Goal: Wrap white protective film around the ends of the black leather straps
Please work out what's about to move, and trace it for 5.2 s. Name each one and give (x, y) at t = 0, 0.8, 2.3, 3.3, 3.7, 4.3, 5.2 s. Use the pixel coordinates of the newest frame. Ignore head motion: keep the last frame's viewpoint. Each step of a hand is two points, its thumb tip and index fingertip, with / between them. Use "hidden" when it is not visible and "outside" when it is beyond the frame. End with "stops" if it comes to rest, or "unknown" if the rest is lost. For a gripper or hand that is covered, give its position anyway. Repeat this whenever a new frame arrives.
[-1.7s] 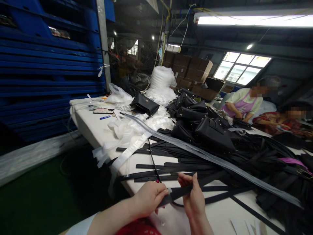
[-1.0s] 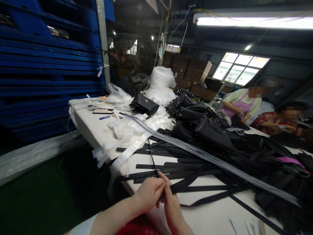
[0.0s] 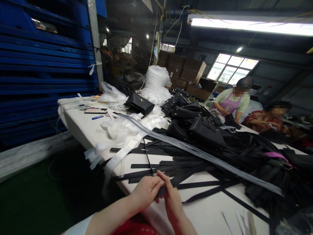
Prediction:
black leather strap: (162, 190) (169, 185) (213, 144) (208, 156) (179, 166) (175, 151) (173, 142)
translucent white film sleeve: hidden (162, 182) (188, 167) (199, 166) (179, 166) (175, 151) (173, 142)
left hand: (165, 181)/(162, 195) (164, 181)/(161, 195) (206, 132)/(202, 144) (232, 105)/(226, 118) (195, 146)/(196, 158) unknown

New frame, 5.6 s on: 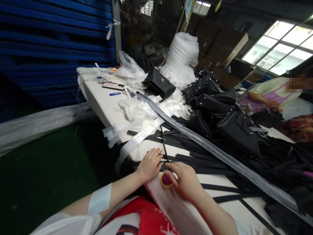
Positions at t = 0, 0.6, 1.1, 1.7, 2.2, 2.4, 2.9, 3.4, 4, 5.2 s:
translucent white film sleeve: (137, 139) (137, 139) (140, 144) (138, 137) (142, 146) (145, 156) (131, 171) (135, 185) (161, 183) (166, 193)
left hand: (162, 163)/(165, 157) (142, 162)/(147, 160) (144, 140)/(142, 143) (134, 134)/(134, 137) (137, 145)/(139, 149) (136, 173)/(131, 182) (115, 169)/(116, 169) (151, 160)/(153, 164) (159, 201)/(156, 207) (170, 210)/(170, 216)
right hand: (165, 172)/(163, 167) (147, 137)/(147, 138) (141, 151)/(140, 152) (146, 137)/(145, 138) (152, 144)/(150, 144) (158, 137)/(153, 139) (158, 151)/(154, 149) (139, 200)/(138, 192) (173, 172)/(169, 171) (173, 188)/(176, 192)

